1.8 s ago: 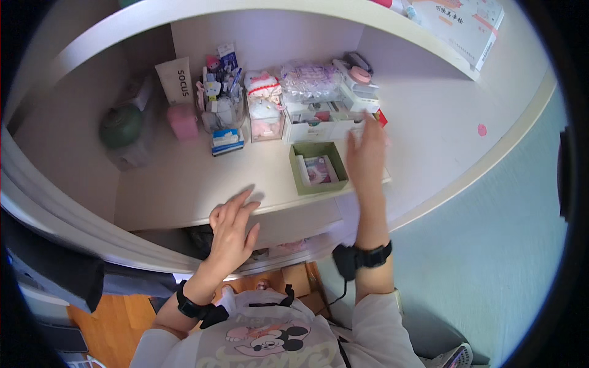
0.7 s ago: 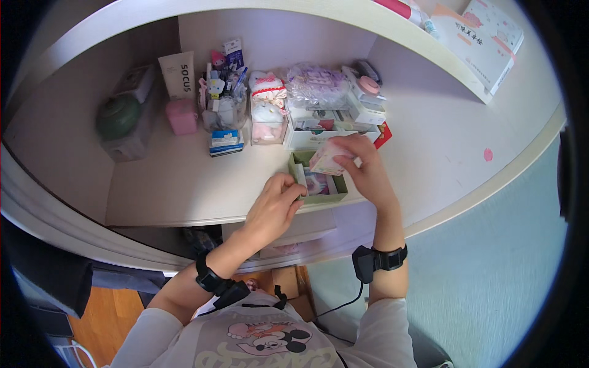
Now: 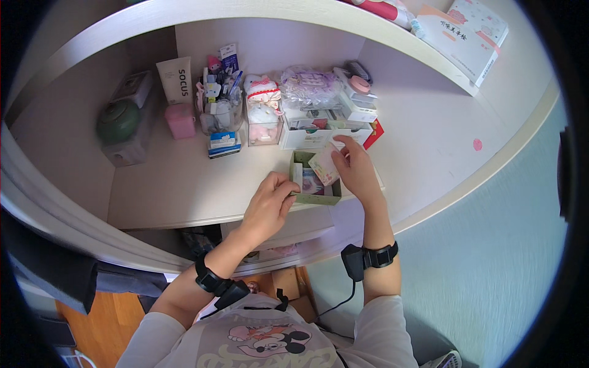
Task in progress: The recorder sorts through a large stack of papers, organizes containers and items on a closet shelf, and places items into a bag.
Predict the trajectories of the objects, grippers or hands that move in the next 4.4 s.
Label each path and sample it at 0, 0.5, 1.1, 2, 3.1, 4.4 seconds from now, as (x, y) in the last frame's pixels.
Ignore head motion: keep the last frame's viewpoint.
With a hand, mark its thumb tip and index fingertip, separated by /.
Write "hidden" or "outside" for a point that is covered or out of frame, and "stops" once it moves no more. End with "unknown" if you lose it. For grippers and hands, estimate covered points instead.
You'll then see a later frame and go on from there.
green open box: (315, 180) (314, 180) (313, 180) (354, 165) (360, 158) (360, 158)
pink floral memo pad: (327, 164) (321, 173) (337, 164) (357, 162) (358, 153) (370, 147)
right hand: (336, 155)/(338, 141) (334, 162)/(341, 162) (330, 162)/(343, 159) (355, 187)/(358, 178) (361, 161)/(371, 156) (382, 146)/(385, 143)

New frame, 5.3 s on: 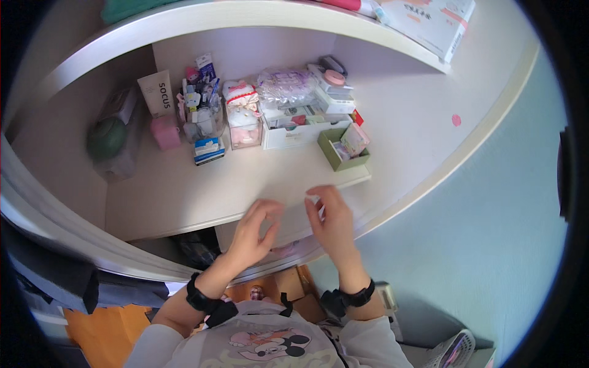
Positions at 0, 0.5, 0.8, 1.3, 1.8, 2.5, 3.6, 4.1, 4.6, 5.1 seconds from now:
left hand: (276, 222)/(278, 208) (268, 298)/(278, 291) (256, 342)/(268, 340) outside outside outside (216, 320)/(226, 311) (255, 267)/(264, 261) (261, 248)/(269, 243) (262, 250)/(268, 246)
right hand: (309, 204)/(312, 195) (279, 303)/(285, 297) (258, 343)/(265, 338) outside outside outside (351, 208)/(357, 194) (342, 143)/(336, 137) (333, 142)/(334, 141) (336, 139)/(335, 139)

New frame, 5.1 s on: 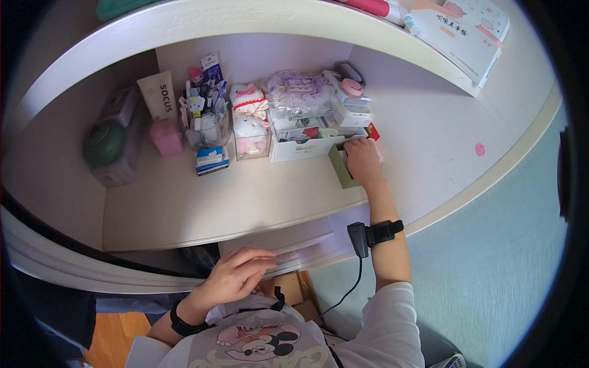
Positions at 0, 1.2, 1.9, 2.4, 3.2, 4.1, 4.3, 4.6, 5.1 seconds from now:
green open box: (346, 167) (351, 171) (350, 167) (353, 172) (283, 196) (290, 194) (290, 194) (291, 195) (279, 203)
pink floral memo pad: (375, 151) (381, 156) (375, 161) (370, 165) (322, 171) (334, 169) (337, 166) (339, 166) (329, 162)
purple illustrated card packet: hidden hidden hidden (352, 172) (294, 192) (304, 195) (303, 195) (302, 189) (280, 156)
left hand: (263, 270)/(271, 267) (259, 268)/(267, 263) (259, 269)/(267, 264) (271, 261)/(279, 253) (280, 205)/(282, 185) (286, 195)/(291, 176) (285, 196)/(295, 170) (289, 194)/(298, 170) (268, 153)/(269, 135)
right hand: (348, 152)/(347, 151) (354, 155)/(347, 152) (356, 152)/(350, 150) (373, 159)/(374, 148) (323, 170)/(333, 153) (342, 165)/(349, 149) (345, 163)/(353, 147) (346, 163)/(355, 148) (333, 161)/(343, 144)

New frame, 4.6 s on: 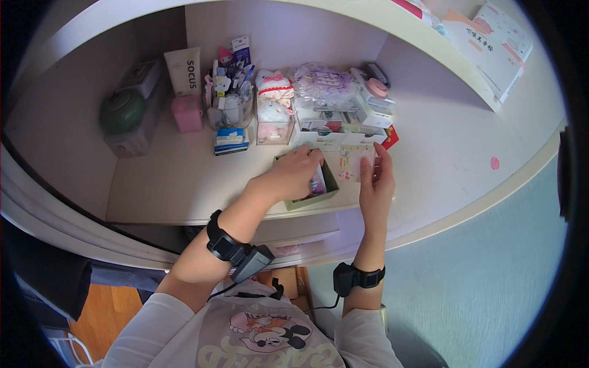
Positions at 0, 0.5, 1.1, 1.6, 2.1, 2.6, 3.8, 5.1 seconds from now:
green open box: (310, 183) (303, 186) (303, 186) (303, 186) (303, 186) (320, 185) (369, 168) (372, 174)
pink floral memo pad: (356, 163) (348, 157) (332, 164) (328, 165) (324, 166) (325, 166) (367, 165) hidden
purple illustrated card packet: (316, 182) (298, 147) (301, 154) (284, 141) (301, 201) (301, 203) (285, 231) (292, 252)
white paper slip: hidden (312, 148) (319, 163) (328, 155) (338, 149) (341, 167) hidden (371, 169)
left hand: (304, 185)/(315, 162) (289, 141)/(293, 122) (291, 148)/(296, 131) (265, 138)/(263, 132) (324, 180)/(316, 142) (329, 181)/(323, 129) (308, 192)/(312, 162) (319, 210)/(320, 195)
right hand: (365, 160)/(375, 147) (353, 156)/(364, 141) (330, 159)/(338, 143) (348, 159)/(351, 151) (355, 156)/(359, 150) (338, 174)/(345, 161) (385, 172)/(394, 161) (294, 276)/(299, 253)

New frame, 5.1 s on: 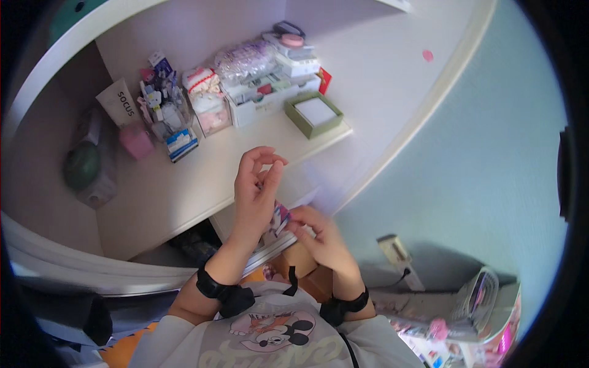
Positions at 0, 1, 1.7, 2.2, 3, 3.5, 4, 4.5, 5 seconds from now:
purple illustrated card packet: (280, 219) outside outside outside outside hidden outside outside outside
left hand: (278, 165)/(274, 152) outside outside outside outside outside outside outside outside
right hand: (287, 236)/(281, 214) outside outside outside outside outside outside outside outside

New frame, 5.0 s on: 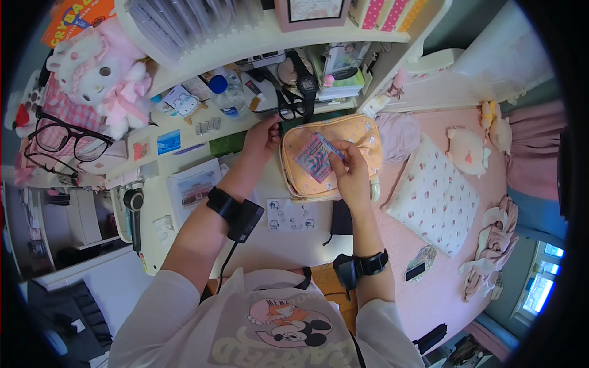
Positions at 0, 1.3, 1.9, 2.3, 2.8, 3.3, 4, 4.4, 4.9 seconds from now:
purple illustrated card packet: (318, 157) (273, 151) (265, 125) (272, 121) (264, 116) stops
left hand: (275, 116)/(275, 119) (274, 133)/(278, 133) (262, 129)/(269, 135) (272, 124)/(277, 130) (265, 130)/(269, 127) (278, 135)/(281, 124) (267, 138)/(260, 119) (270, 136)/(271, 114) (272, 139)/(274, 119)
right hand: (331, 154)/(332, 145) (293, 150)/(286, 145) (284, 135)/(281, 124) (290, 132)/(291, 127) (275, 143)/(276, 118) (285, 145)/(286, 121) (279, 147)/(284, 119) (277, 146)/(286, 117) (278, 152)/(292, 126)

